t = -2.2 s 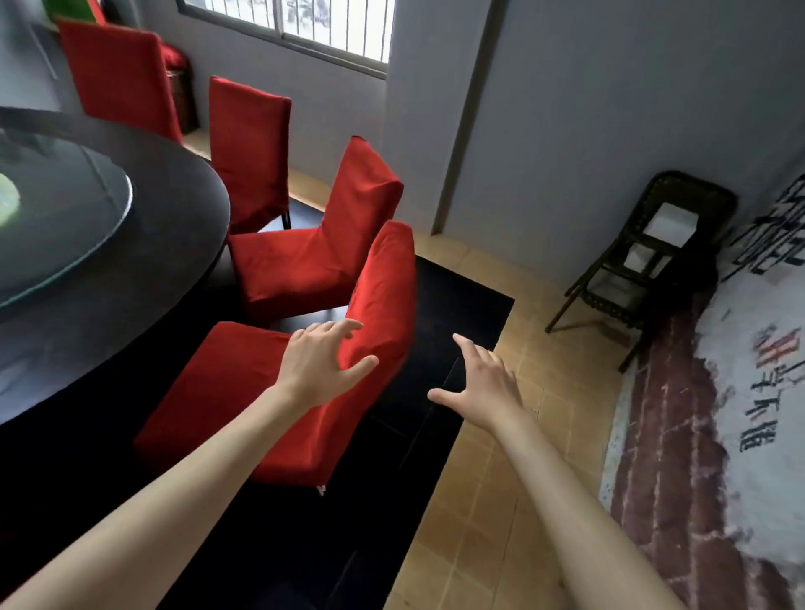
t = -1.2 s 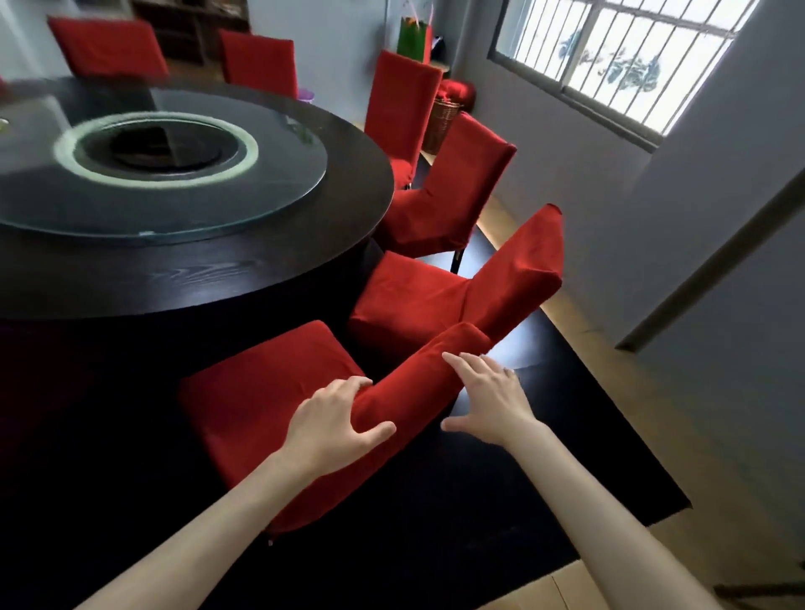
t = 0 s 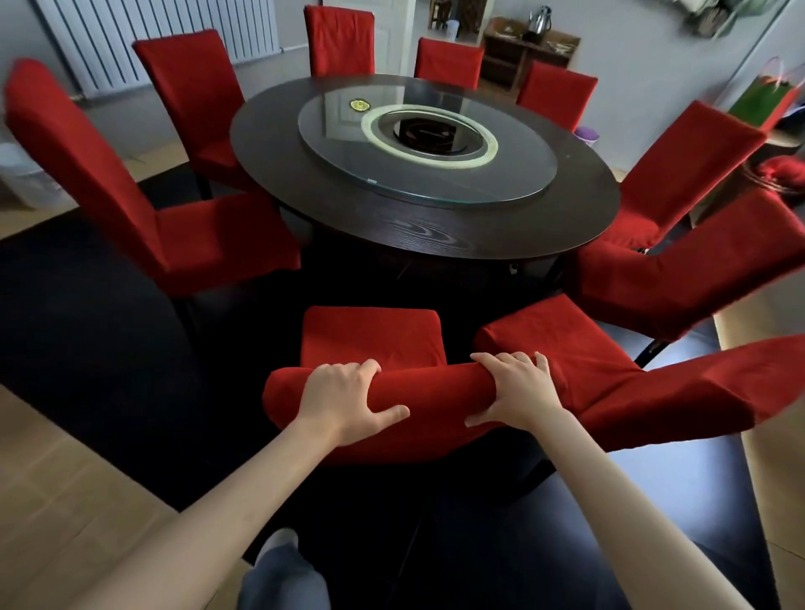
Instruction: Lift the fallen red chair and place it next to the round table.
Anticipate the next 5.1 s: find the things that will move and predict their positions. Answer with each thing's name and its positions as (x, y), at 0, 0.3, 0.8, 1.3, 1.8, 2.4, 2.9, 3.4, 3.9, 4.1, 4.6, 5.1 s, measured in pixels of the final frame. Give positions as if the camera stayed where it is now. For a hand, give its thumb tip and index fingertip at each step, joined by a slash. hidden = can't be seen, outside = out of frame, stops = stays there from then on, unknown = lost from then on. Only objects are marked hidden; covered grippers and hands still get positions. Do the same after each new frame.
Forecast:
red covered dining chair: (390, 396) (392, 393) (378, 376) (357, 351) (326, 328) (326, 330) (328, 334) (327, 334) (323, 334) (577, 326) stops
left hand: (407, 405)/(376, 361) (407, 403)/(373, 367) (367, 368)/(341, 344) (320, 320)/(298, 306) (259, 281)/(244, 267) (249, 282)/(241, 267) (257, 288)/(241, 270) (245, 284)/(240, 271) (243, 283)/(247, 268) (261, 277)/(267, 259) (473, 321)/(463, 301) (651, 390)/(624, 364)
right hand: (460, 423)/(470, 353) (460, 420)/(473, 364) (422, 396)/(444, 350) (377, 353)/(405, 320) (309, 321)/(349, 298) (305, 322)/(345, 299) (303, 324)/(343, 300) (304, 326)/(343, 302) (301, 323)/(345, 284) (333, 322)/(383, 276) (549, 387)/(615, 343) (708, 442)/(770, 401)

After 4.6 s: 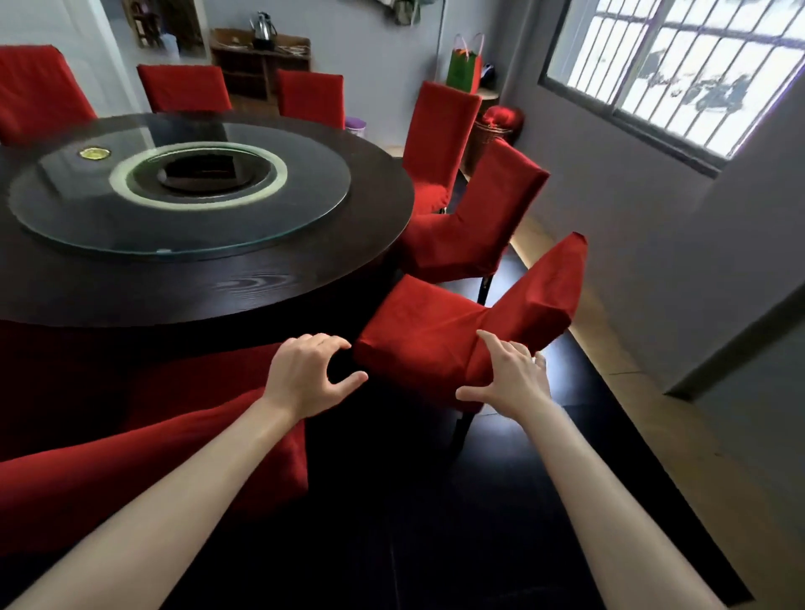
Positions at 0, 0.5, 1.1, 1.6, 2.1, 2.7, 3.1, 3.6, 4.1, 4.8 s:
red covered dining chair: (484, 330) (484, 330) (484, 330) (484, 330) (484, 330) (474, 330) (467, 331) (458, 332) (443, 339) (428, 338)
left hand: (365, 374)/(343, 353) (517, 346)/(488, 331) (582, 278)/(564, 267) (582, 266)/(558, 260) (580, 281)/(547, 279) (577, 281)/(538, 292) (571, 281)/(535, 293) (560, 276)/(526, 288) (542, 290)/(506, 297) (522, 286)/(482, 294)
right hand: (452, 390)/(479, 325) (563, 359)/(579, 308) (610, 296)/(616, 263) (601, 273)/(585, 242) (582, 274)/(557, 252) (575, 279)/(549, 259) (571, 279)/(544, 261) (559, 272)/(533, 254) (551, 283)/(528, 265) (531, 282)/(515, 261)

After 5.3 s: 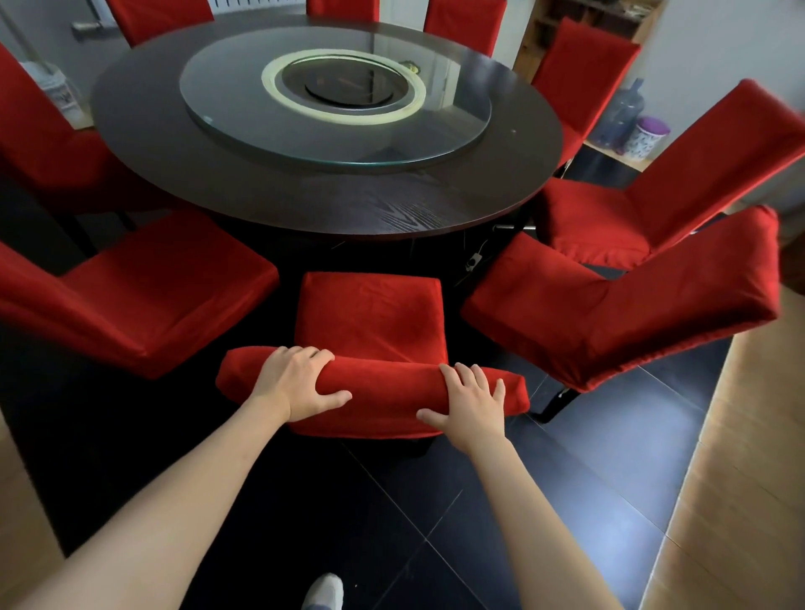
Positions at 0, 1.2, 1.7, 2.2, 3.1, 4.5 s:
red covered dining chair: (374, 371) (357, 360) stops
left hand: (351, 390)/(330, 355) (648, 362)/(608, 329) (732, 306)/(703, 279) (796, 276)/(764, 255) (771, 245)/(734, 235) (773, 280)/(717, 278)
right hand: (416, 404)/(444, 357) (719, 379)/(729, 349) (792, 331)/outside outside (780, 267)/(756, 225) (776, 264)/(739, 239)

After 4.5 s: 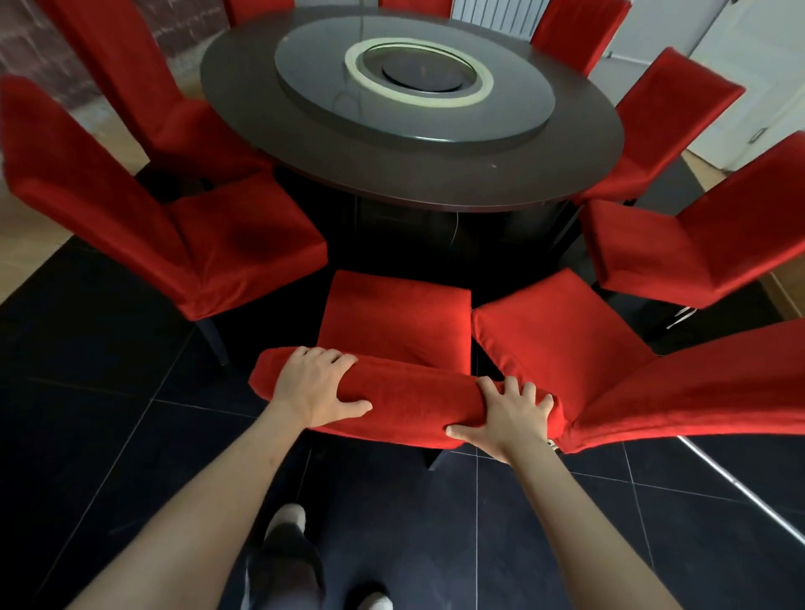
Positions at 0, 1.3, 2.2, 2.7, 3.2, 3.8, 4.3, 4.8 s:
red covered dining chair: (402, 375) (401, 352) (386, 349) stops
red covered dining chair: (616, 375) (616, 375) (616, 375) (616, 375) (616, 375) (616, 375) (616, 375) (636, 367)
left hand: (371, 400)/(354, 354) (366, 346)/(351, 312) (495, 364)/(481, 331) (758, 445)/(732, 403) outside outside outside outside
right hand: (445, 425)/(478, 379) (433, 374)/(465, 329) (585, 438)/(633, 393) outside outside outside outside outside

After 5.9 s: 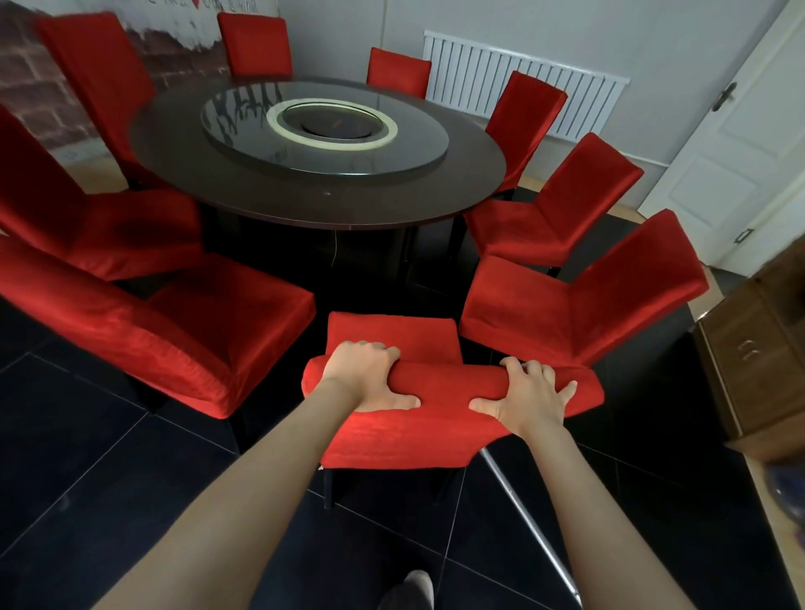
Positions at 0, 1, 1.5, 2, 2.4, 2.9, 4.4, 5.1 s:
red covered dining chair: (413, 402) (404, 395) (407, 396) (406, 378) (408, 377) (405, 378) (404, 385) (283, 385)
left hand: (421, 400)/(391, 361) (405, 392)/(378, 356) (406, 399)/(373, 366) (422, 364)/(387, 340) (421, 369)/(386, 338) (411, 365)/(378, 336) (459, 357)/(441, 322) (680, 351)/(649, 325)
right hand: (464, 398)/(502, 360) (450, 394)/(485, 356) (452, 395)/(489, 363) (459, 365)/(493, 333) (460, 369)/(494, 338) (453, 366)/(488, 334) (532, 368)/(561, 338) (735, 359)/(753, 337)

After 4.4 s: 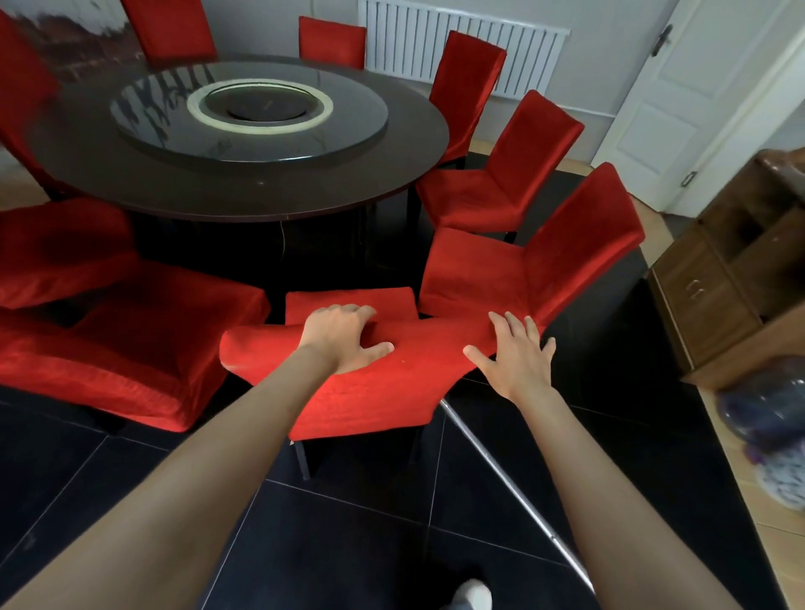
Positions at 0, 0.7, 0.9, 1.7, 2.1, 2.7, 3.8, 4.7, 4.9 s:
red covered dining chair: (365, 371) (538, 262) stops
red covered dining chair: (528, 264) (528, 264) (528, 264) (528, 264) (528, 264) (528, 264) (538, 258) (539, 251) (538, 248)
left hand: (390, 342)/(373, 308) (611, 306)/(583, 283) (626, 280)/(599, 260) (655, 203)/(629, 195) (652, 201)/(626, 195) (621, 193)/(595, 192) (622, 207)/(601, 225) (627, 197)/(604, 220) (623, 192)/(602, 217)
right hand: (465, 343)/(493, 309) (662, 306)/(678, 283) (676, 290)/(692, 270) (697, 221)/(703, 192) (671, 208)/(659, 182) (635, 198)/(614, 174) (634, 203)/(604, 195) (629, 201)/(601, 191) (624, 196)/(598, 185)

